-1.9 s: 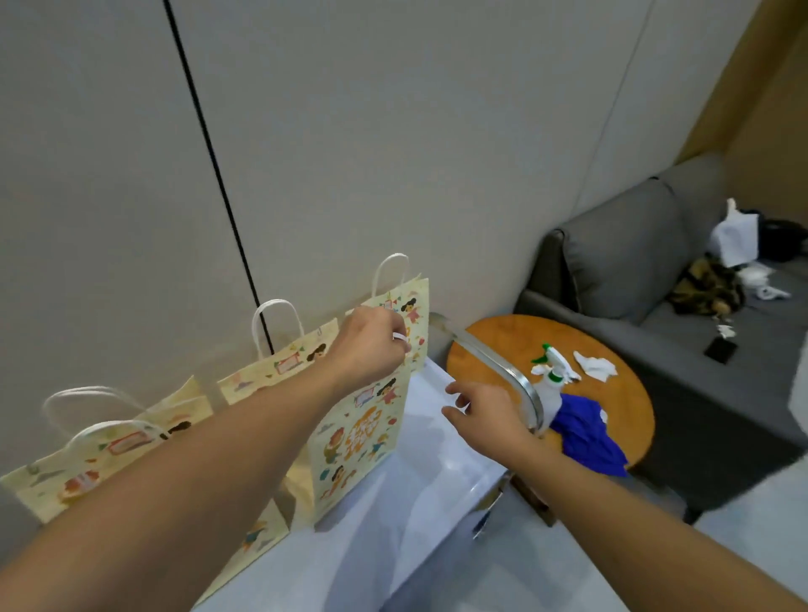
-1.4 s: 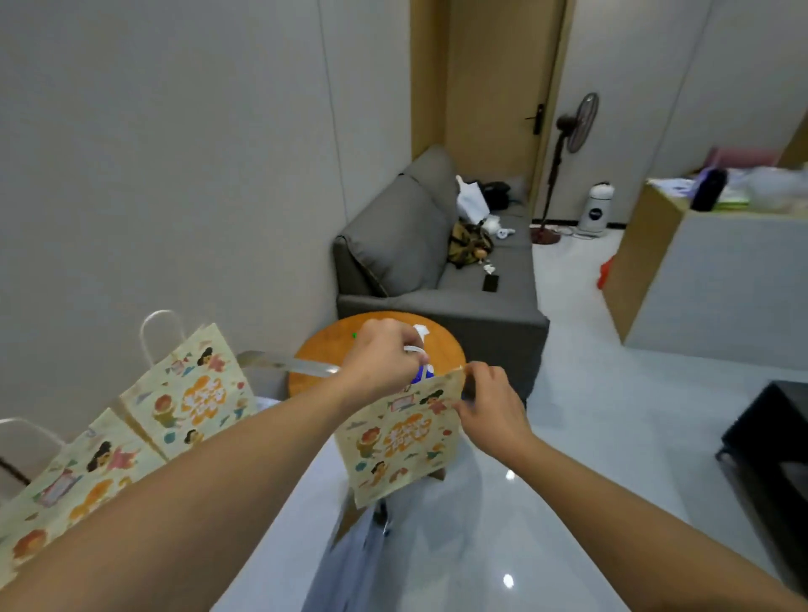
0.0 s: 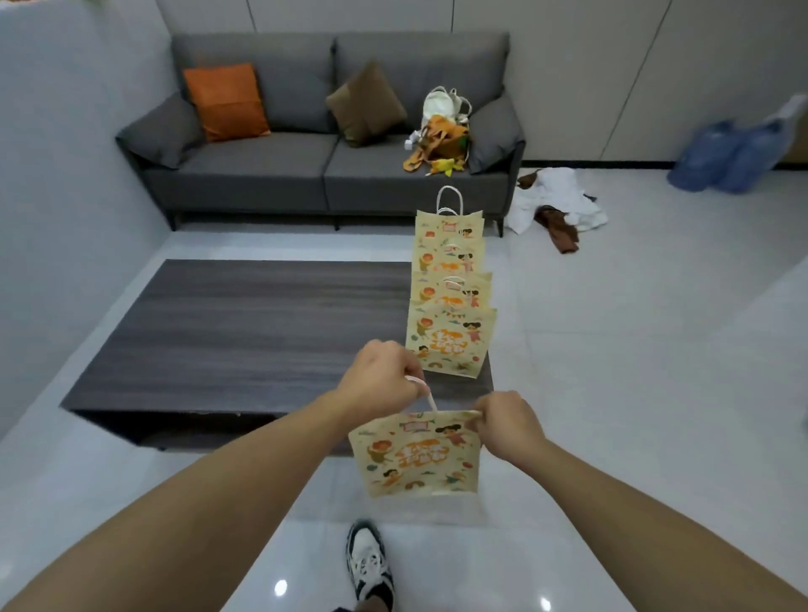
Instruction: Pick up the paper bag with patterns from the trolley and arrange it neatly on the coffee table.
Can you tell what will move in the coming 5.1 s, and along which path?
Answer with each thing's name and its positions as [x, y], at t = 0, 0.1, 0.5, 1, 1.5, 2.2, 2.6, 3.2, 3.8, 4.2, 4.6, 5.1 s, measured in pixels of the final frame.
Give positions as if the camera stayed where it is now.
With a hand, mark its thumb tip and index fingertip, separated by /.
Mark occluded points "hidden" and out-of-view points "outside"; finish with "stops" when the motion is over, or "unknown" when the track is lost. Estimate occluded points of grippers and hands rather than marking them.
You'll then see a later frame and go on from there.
patterned yellow paper bag: [420, 454] [423, 438] [427, 390] [446, 381] [441, 373] [445, 380] stops
left hand: [426, 386]/[423, 390] [428, 367]/[420, 369] [431, 322]/[422, 324] [469, 306]/[460, 307] [457, 291]/[451, 293] [216, 356]/[199, 350] outside unknown
right hand: [478, 423]/[474, 434] [473, 405]/[473, 412] [470, 361]/[467, 363] [493, 350]/[491, 353] [462, 325]/[464, 316] [264, 359]/[259, 326] outside unknown

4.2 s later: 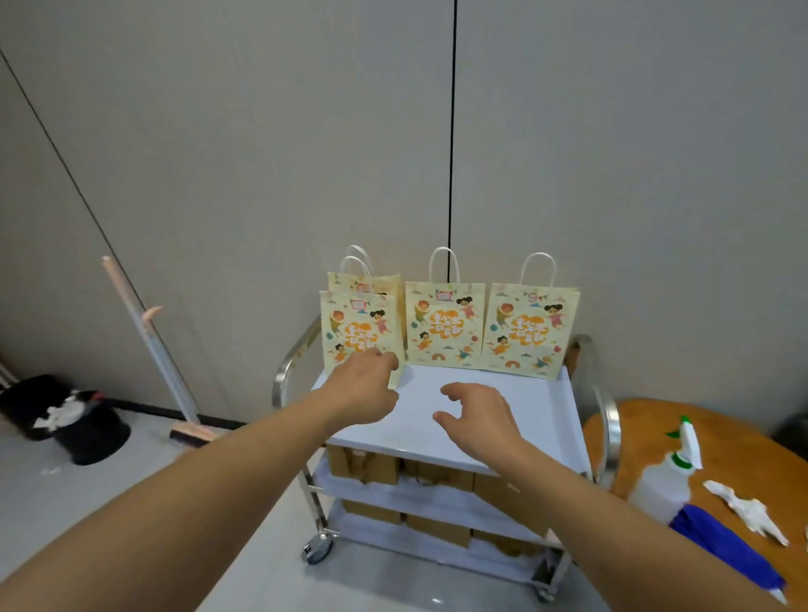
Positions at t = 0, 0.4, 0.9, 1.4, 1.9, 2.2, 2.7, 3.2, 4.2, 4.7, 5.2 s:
patterned yellow paper bag: [360, 333] [360, 333] [360, 333] [363, 332] [356, 337] [361, 353] [414, 487] outside hidden hidden hidden
left hand: [393, 387]/[394, 359] [346, 322]/[346, 303] [341, 288]/[336, 273] [356, 264]/[355, 251] [364, 257]/[358, 266] [384, 267]/[379, 278] [478, 410]/[448, 416] unknown
right hand: [436, 407]/[444, 383] [392, 342]/[403, 327] [377, 304]/[386, 298] [386, 289]/[389, 285] [379, 307]/[381, 312] [390, 326]/[391, 333] [443, 433]/[435, 464] outside unknown

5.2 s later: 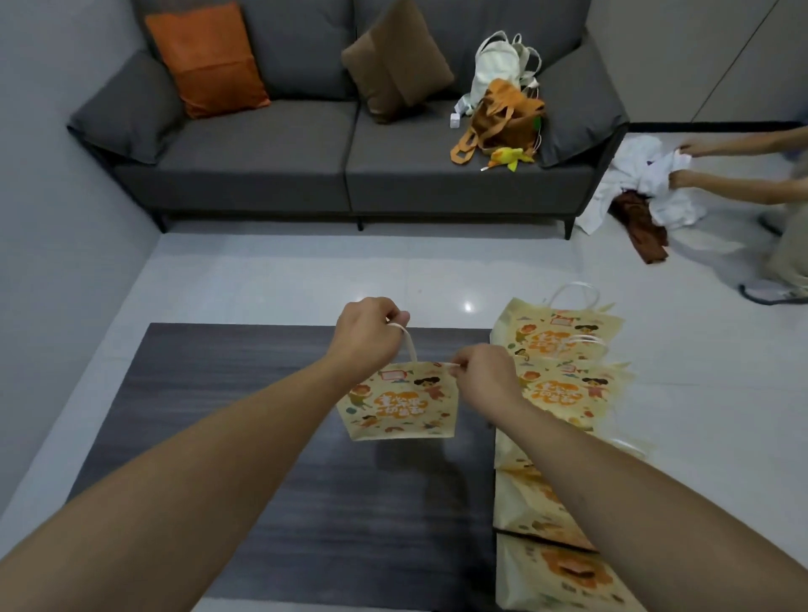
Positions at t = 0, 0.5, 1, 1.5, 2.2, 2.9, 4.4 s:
patterned yellow paper bag: [400, 403] [448, 330] [454, 329] [448, 342] stops
left hand: [402, 307]/[399, 322] [446, 264]/[442, 278] [458, 281]/[455, 278] [457, 281]/[456, 269] unknown
right hand: [460, 366]/[452, 367] [490, 313]/[483, 308] [496, 312]/[496, 305] [512, 348]/[524, 327] outside unknown

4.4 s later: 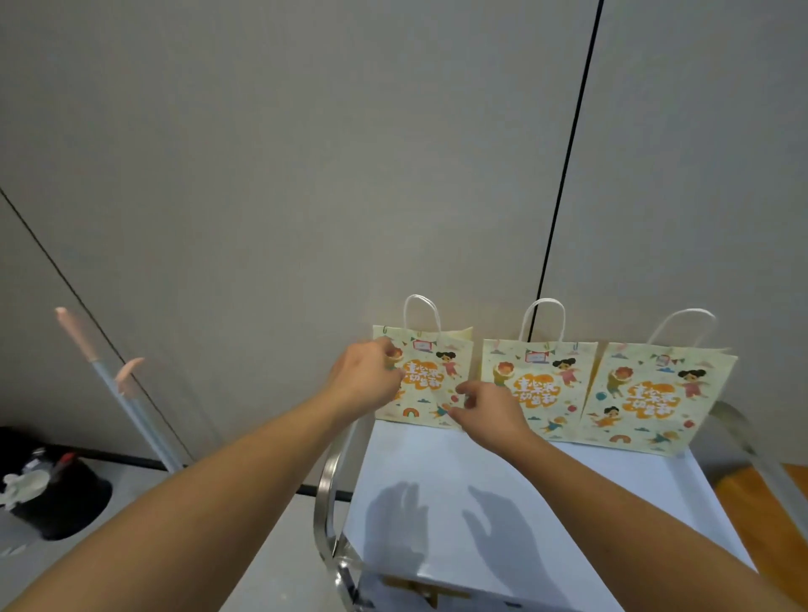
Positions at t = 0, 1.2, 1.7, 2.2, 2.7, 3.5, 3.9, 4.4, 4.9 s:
patterned yellow paper bag: [423, 376] [424, 398] [483, 517] outside hidden hidden hidden hidden hidden
left hand: [402, 365]/[392, 346] [434, 312]/[430, 321] [538, 423]/[530, 438] unknown
right hand: [448, 406]/[456, 387] [469, 363]/[474, 365] [568, 512]/[575, 518] unknown

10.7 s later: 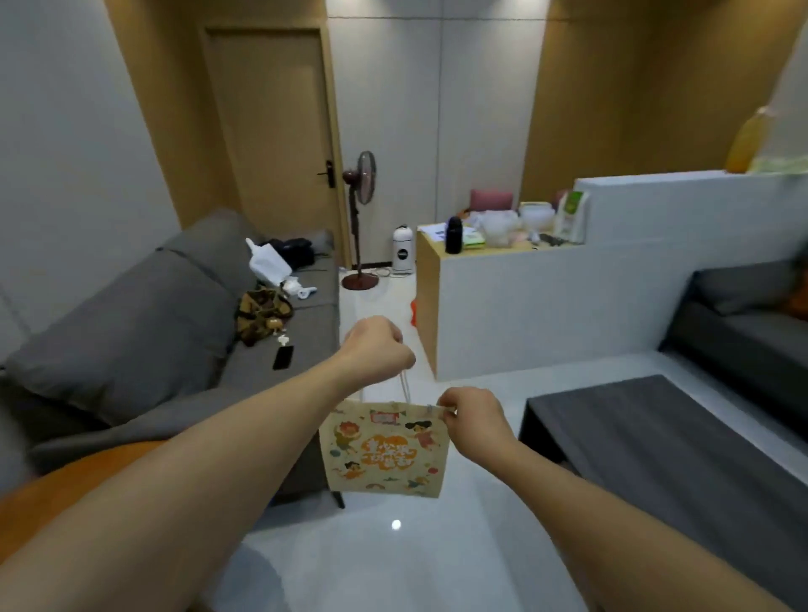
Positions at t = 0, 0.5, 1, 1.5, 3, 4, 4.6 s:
patterned yellow paper bag: [385, 449] [627, 445] [757, 500] outside outside hidden hidden
left hand: [409, 360]/[396, 367] [681, 382]/[667, 368] outside outside outside [182, 468]/[158, 455] outside
right hand: [449, 414]/[437, 413] [693, 424]/[690, 443] outside outside outside [232, 478]/[224, 439] outside

